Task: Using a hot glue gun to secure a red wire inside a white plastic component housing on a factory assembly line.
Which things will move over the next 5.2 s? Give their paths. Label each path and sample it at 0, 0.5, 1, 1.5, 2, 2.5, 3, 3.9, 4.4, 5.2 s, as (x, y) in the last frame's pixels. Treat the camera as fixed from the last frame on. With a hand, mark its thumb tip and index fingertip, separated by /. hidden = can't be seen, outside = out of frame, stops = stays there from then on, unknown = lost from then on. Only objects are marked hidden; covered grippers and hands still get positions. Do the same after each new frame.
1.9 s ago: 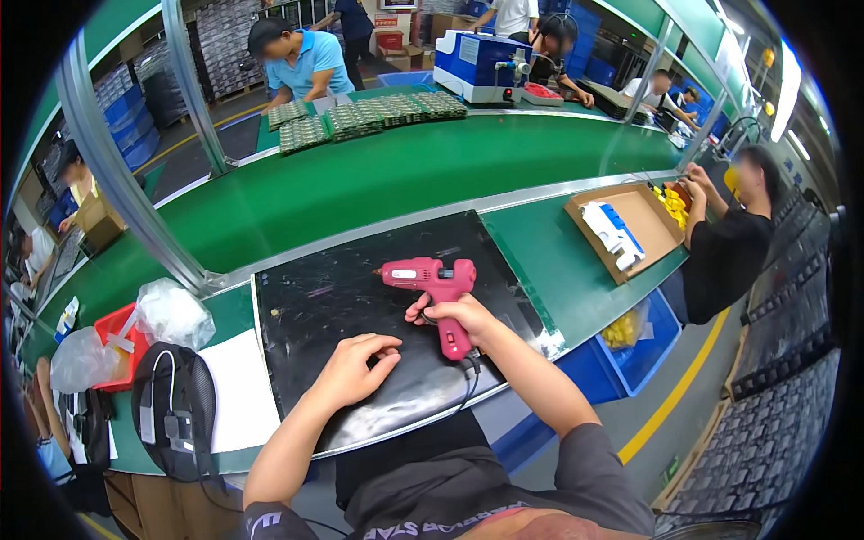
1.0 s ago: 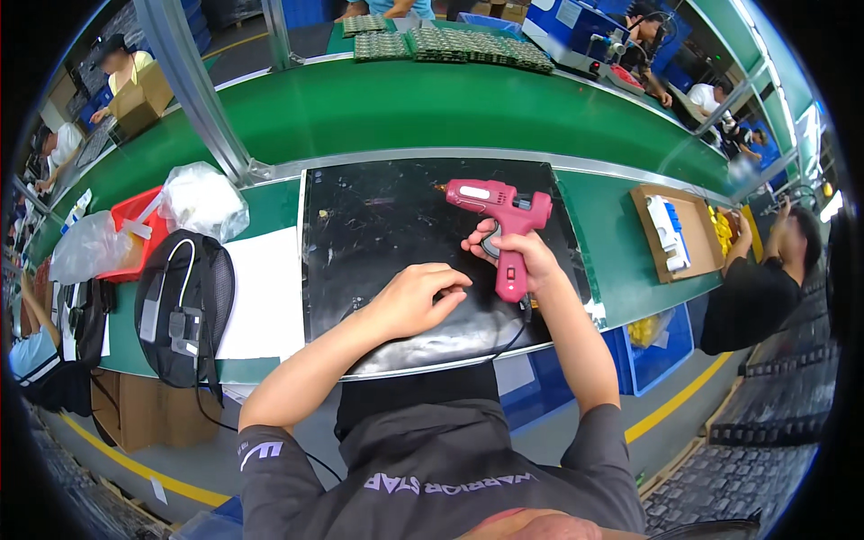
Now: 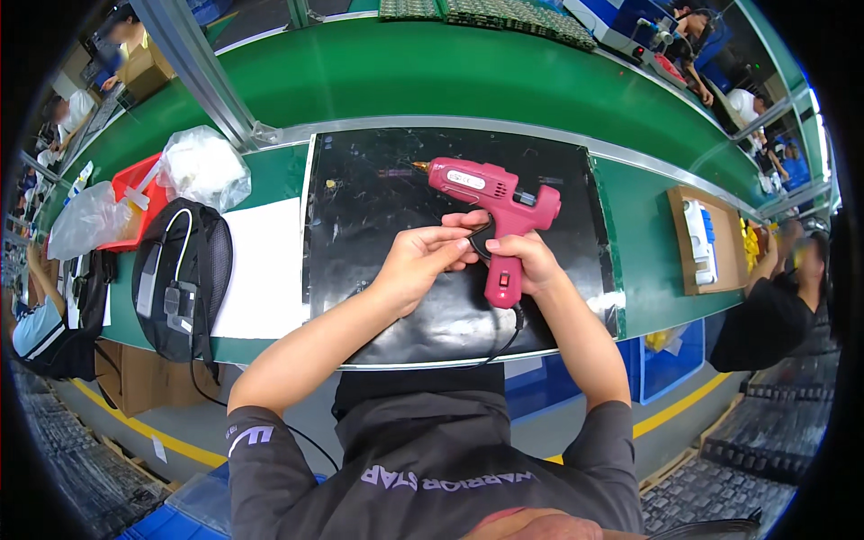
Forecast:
left hand: (463, 243)/(472, 236) (451, 237)/(462, 230) (453, 232)/(461, 229) (446, 229)/(454, 224) (446, 236)/(452, 230) (446, 236)/(452, 226) (444, 239)/(452, 226) (445, 239)/(453, 226) (440, 243)/(451, 231) (436, 240)/(439, 228)
right hand: (492, 244)/(464, 219) (486, 248)/(451, 212) (475, 242)/(459, 213) (488, 243)/(476, 209) (492, 244)/(481, 212) (490, 247)/(479, 215) (489, 245)/(480, 214) (491, 246)/(481, 214) (489, 246)/(480, 215) (478, 245)/(468, 218)

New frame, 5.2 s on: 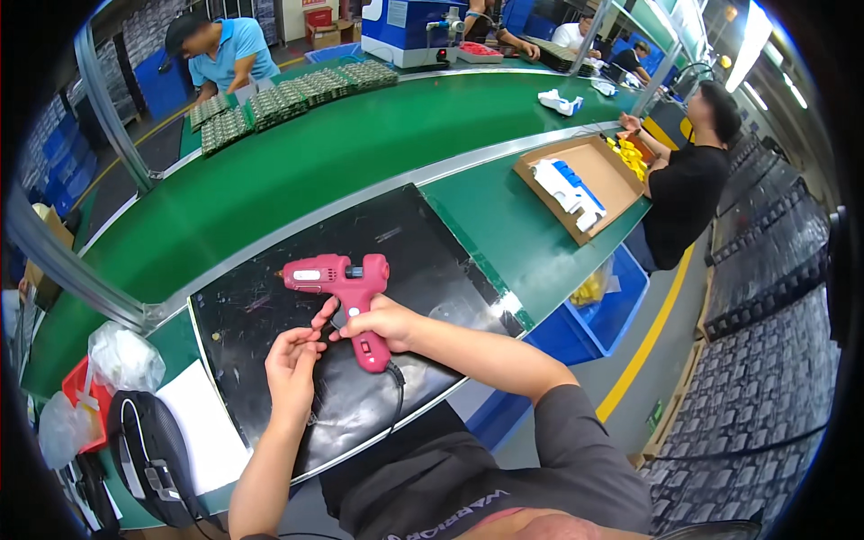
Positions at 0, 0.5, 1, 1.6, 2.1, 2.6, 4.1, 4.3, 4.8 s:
left hand: (313, 342)/(312, 331) (318, 342)/(318, 331) (322, 347)/(321, 335) (330, 344)/(330, 330) (331, 347)/(331, 328) outside (333, 337)/(332, 328) (332, 341)/(330, 325) (351, 357)/(344, 327)
right hand: (344, 331)/(325, 312) (343, 332)/(324, 315) (341, 335)/(323, 318) (347, 331)/(329, 312) (343, 333)/(327, 314) (356, 322)/(337, 305) (361, 315)/(342, 292) (359, 316)/(340, 294) (358, 320)/(338, 299)

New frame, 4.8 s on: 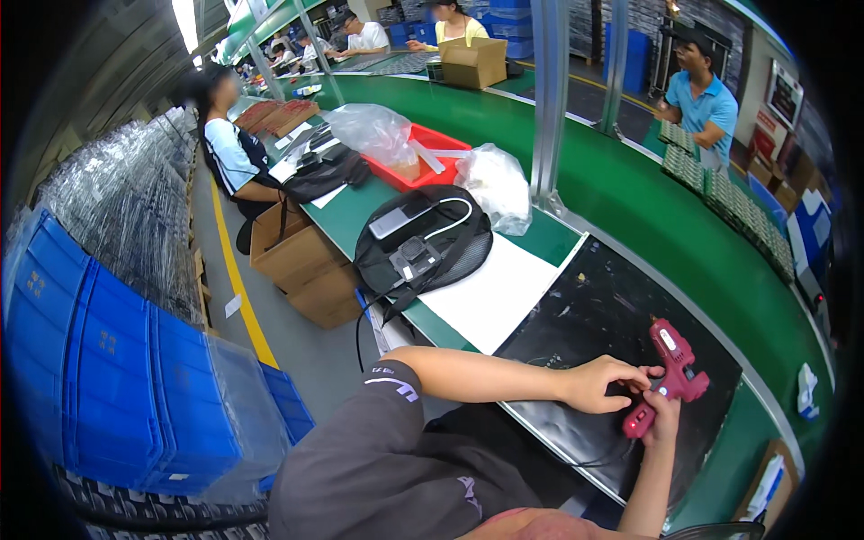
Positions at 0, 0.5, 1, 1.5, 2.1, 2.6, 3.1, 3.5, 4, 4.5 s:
right hand: (649, 394)/(656, 369) (641, 395)/(647, 369) (632, 391)/(636, 368) (630, 391)/(635, 369) (627, 394)/(633, 370) (629, 391)/(634, 368) (626, 390)/(631, 366) (632, 394)/(637, 370) (636, 398)/(643, 370) (627, 388)/(630, 365)

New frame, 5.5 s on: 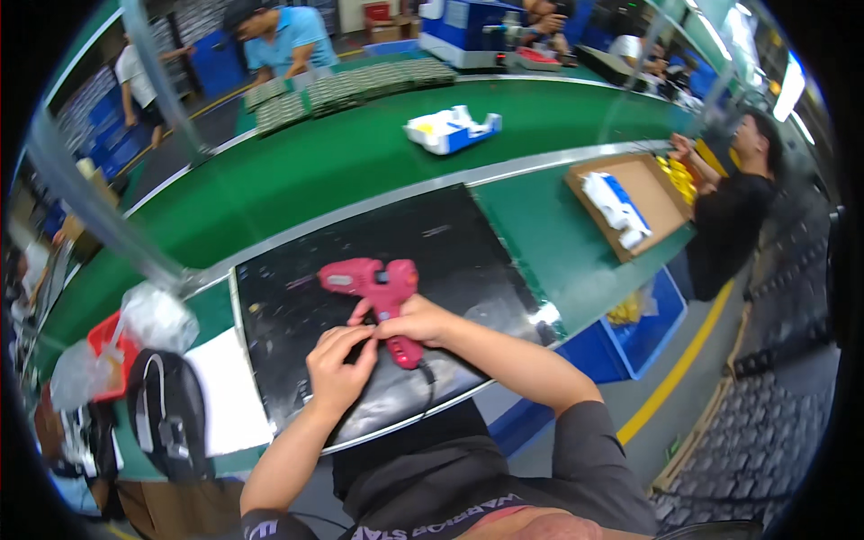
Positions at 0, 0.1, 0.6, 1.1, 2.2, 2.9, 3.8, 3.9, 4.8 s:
pink hot glue gun: (379, 288) (374, 291) (378, 290) (383, 285) (386, 281) (440, 234) (397, 323) (390, 326) (398, 346)
white and blue plastic housing: (451, 131) (451, 131) (451, 131) (451, 131) (363, 131) (325, 351) (336, 374) stops
red wire with white connector: hidden hidden hidden hidden hidden (215, 351) (329, 275) (320, 315) (297, 294)
left hand: (373, 341)/(370, 332) (370, 343)/(367, 333) (367, 339)/(370, 332) (358, 343)/(358, 329) (353, 171)/(342, 156) (339, 420)/(330, 407) (315, 334)/(317, 324) (321, 330)/(325, 323) (322, 335)/(328, 331)
right hand: (375, 334)/(359, 317) (373, 336)/(356, 318) (378, 338)/(360, 319) (378, 334)/(361, 316) (381, 326)/(364, 308) (429, 274)/(417, 250) (420, 378)/(395, 362) (412, 379)/(389, 365) (424, 391)/(405, 381)

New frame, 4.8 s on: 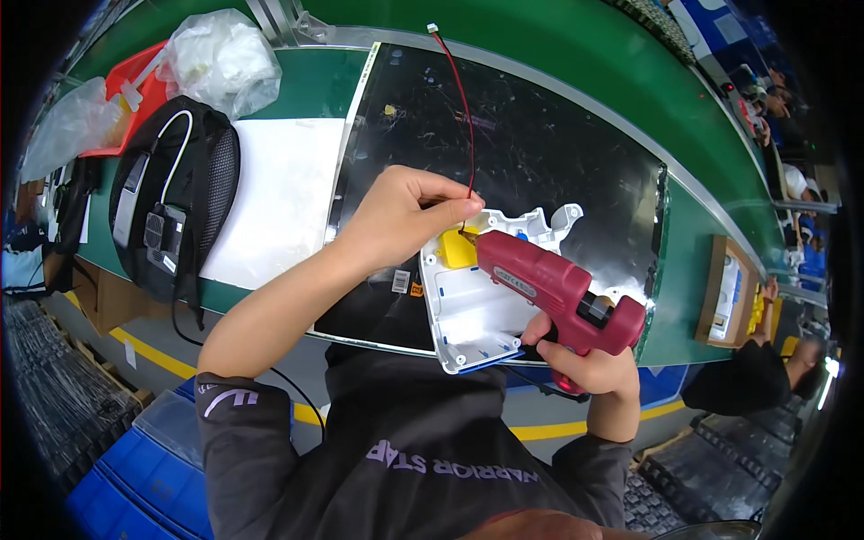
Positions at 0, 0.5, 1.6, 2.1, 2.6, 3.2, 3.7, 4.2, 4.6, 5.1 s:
pink hot glue gun: (553, 286) (556, 285) (561, 288) (568, 287) (571, 290) stops
red wire with white connector: (470, 135) (470, 131) (470, 127) (451, 133) (453, 133) (485, 144) (505, 160) (513, 165) stops
left hand: (471, 208)/(475, 204) (473, 212)/(475, 205) (474, 211)/(475, 208) (466, 203)/(464, 216) (463, 207)/(474, 217) (461, 214)/(451, 252) (461, 213)/(443, 259) (465, 217)/(444, 264) stops
right hand: (547, 353)/(538, 330) (548, 349)/(543, 333) (551, 355)/(547, 338) (552, 346)/(554, 341) (558, 351)/(558, 340) (556, 351)/(558, 340) (555, 350)/(560, 340) (553, 364)/(557, 347) (553, 373)/(556, 352) (553, 373)/(554, 346)

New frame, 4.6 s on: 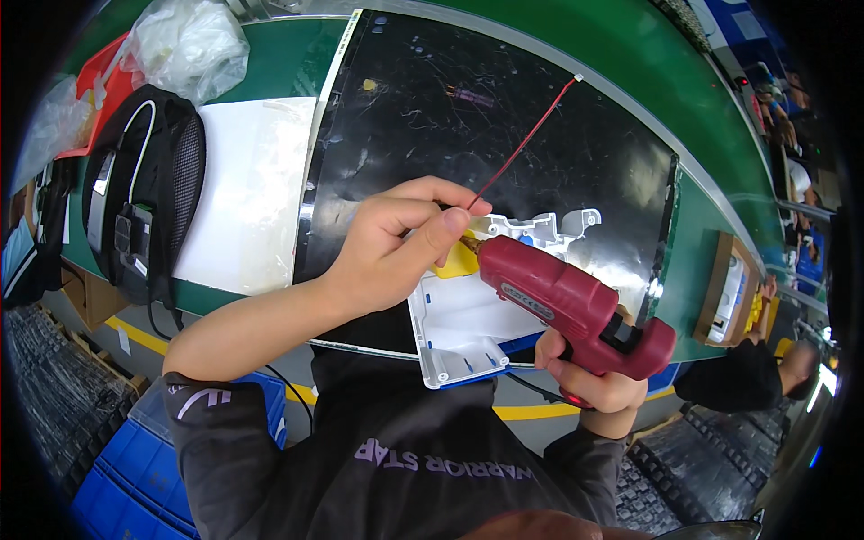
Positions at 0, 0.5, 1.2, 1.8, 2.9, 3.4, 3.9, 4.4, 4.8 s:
pink hot glue gun: (574, 302) (572, 300) (571, 302) (579, 305) (564, 310) (563, 309) (587, 304) (586, 309) (633, 335)
red wire with white connector: (517, 151) (521, 152) (523, 154) (529, 157) (492, 116) (490, 116) (486, 114) (465, 108) (467, 124)
left hand: (455, 213)/(432, 263) (456, 217)/(434, 267) (461, 220)/(433, 276) (461, 226)/(431, 276) (457, 206)/(480, 234) (460, 211)/(479, 236) (461, 210)/(477, 232) (454, 203)/(478, 217) (457, 184)/(479, 188)
right hand: (547, 384)/(553, 364) (548, 384)/(551, 358) (548, 383)/(553, 359) (549, 381)/(562, 362) (540, 390)/(546, 367) (539, 387)/(547, 369) (564, 380)/(575, 331) (564, 382)/(563, 349) (590, 408)/(598, 380)

